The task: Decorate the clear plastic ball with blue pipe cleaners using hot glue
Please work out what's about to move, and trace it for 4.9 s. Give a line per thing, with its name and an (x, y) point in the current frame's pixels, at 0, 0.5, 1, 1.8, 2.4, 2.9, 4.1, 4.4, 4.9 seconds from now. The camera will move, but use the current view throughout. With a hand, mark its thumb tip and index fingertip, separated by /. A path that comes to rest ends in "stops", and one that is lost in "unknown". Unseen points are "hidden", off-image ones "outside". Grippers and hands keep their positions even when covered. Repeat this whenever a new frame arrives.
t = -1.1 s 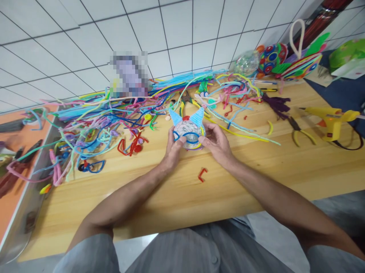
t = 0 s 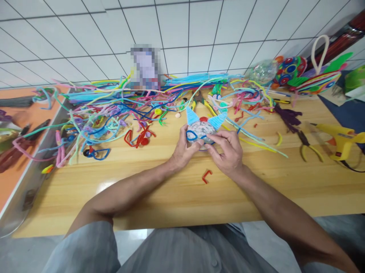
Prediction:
left hand: (203, 140)/(193, 125) (203, 139)/(193, 126) (196, 136)/(191, 127) unknown
right hand: (206, 145)/(203, 136) (206, 145)/(203, 135) (207, 142)/(206, 134) (208, 142)/(206, 130) (210, 141)/(211, 140) (209, 140)/(214, 138) (209, 138)/(215, 132) (207, 141)/(217, 134) (210, 139)/(214, 134)

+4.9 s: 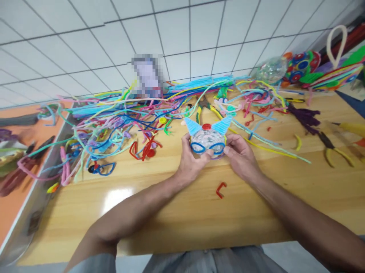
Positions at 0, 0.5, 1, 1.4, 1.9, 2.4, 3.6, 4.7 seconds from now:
clear plastic ball with blue pipe cleaner ears and eyes: (208, 142) (207, 142) (207, 141) (207, 141) (209, 141) (204, 140) (214, 141) (204, 131)
left hand: (214, 149)/(195, 134) (215, 151)/(193, 132) (216, 151)/(194, 132) (215, 151)/(195, 132) (213, 150)/(197, 133) (209, 146)/(192, 132) (197, 133)/(218, 131) (187, 123)/(204, 120)
right hand: (222, 148)/(226, 142) (220, 149)/(225, 141) (220, 148)/(224, 142) (220, 148)/(224, 140) (219, 147)/(223, 140) (214, 162)/(209, 152) (351, 220)/(296, 197) (220, 170)/(217, 165)

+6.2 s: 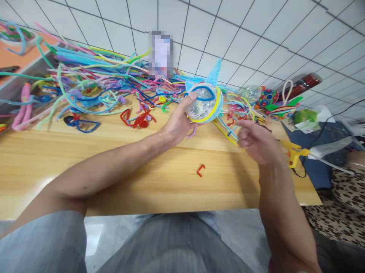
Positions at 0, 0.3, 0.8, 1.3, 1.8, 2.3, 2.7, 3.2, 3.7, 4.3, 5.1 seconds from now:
clear plastic ball with blue pipe cleaner ears and eyes: (204, 102) (210, 105) (189, 52) (180, 38) (170, 23) (203, 110) (203, 128) (200, 124) (199, 125) (202, 124) (203, 126)
yellow hot glue gun: (295, 151) (295, 151) (295, 151) (295, 151) (295, 151) (295, 151) (282, 145) (258, 134) (233, 143) (239, 138) (240, 126)
short purple pipe cleaner scrap: (192, 132) (210, 132) (227, 131) hidden hidden hidden hidden hidden hidden hidden hidden
left hand: (197, 86)/(203, 94) (200, 86)/(210, 98) (176, 25)/(187, 42) unknown
right hand: (246, 125)/(236, 125) (191, 136)/(193, 142) (229, 122)/(230, 129) (258, 100)/(257, 108) (314, 89)/(281, 99) (293, 156)/(296, 161) unknown

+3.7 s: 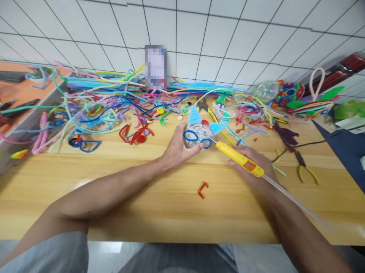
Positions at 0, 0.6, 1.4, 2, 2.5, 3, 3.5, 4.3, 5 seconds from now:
yellow hot glue gun: (240, 159) (243, 155) (239, 139) (238, 141) stops
left hand: (203, 146)/(190, 124) (206, 149)/(194, 119) (205, 152)/(201, 123) (205, 155)/(203, 124) stops
right hand: (228, 161)/(227, 154) (233, 159)/(233, 154) (232, 140)/(243, 133) (232, 143)/(239, 138) (231, 142)/(239, 140) (230, 143)/(239, 139) (233, 141)/(239, 141) stops

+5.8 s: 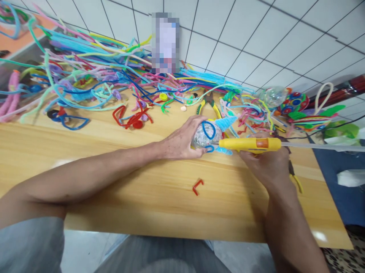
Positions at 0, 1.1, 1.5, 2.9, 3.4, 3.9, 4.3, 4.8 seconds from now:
clear plastic ball with blue pipe cleaner ears and eyes: (208, 135) (208, 135) (208, 135) (207, 136) (202, 133) (203, 131) (203, 128) (206, 130)
yellow hot glue gun: (250, 144) (251, 146) (251, 145) (257, 142) (302, 162) (333, 175) (342, 177) (342, 177)
left hand: (205, 154)/(211, 120) (205, 153)/(211, 120) (205, 153)/(211, 120) (205, 152)/(209, 121) (201, 145)/(199, 117) (202, 142)/(199, 115) (205, 139)/(199, 109) (206, 142)/(200, 113)

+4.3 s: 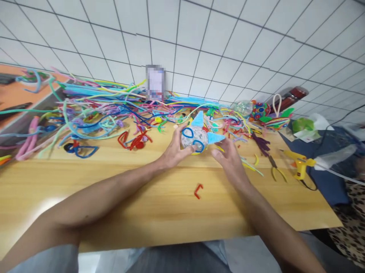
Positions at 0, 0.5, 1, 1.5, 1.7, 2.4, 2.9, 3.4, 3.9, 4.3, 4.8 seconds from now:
clear plastic ball with blue pipe cleaner ears and eyes: (194, 140) (196, 141) (198, 145) (198, 145) (198, 145) (198, 146) (199, 145) (198, 145) (198, 145) (193, 139) (194, 140)
left hand: (196, 148)/(188, 125) (198, 150)/(189, 129) (200, 153)/(191, 133) (200, 153)/(191, 133) (200, 154)/(191, 133) (201, 155)/(191, 134) (201, 155)/(191, 134) (201, 154)/(191, 135) (201, 154)/(191, 134) (195, 145)/(185, 130) (195, 144)/(185, 130)
right hand: (210, 150)/(215, 136) (202, 144)/(202, 136) (204, 148)/(203, 138) (203, 150)/(202, 138) (203, 150)/(202, 138) (203, 151)/(203, 140) (204, 151)/(203, 139) (204, 150)/(202, 139) (203, 150)/(203, 139) (211, 151)/(214, 147) (213, 146)/(214, 146)

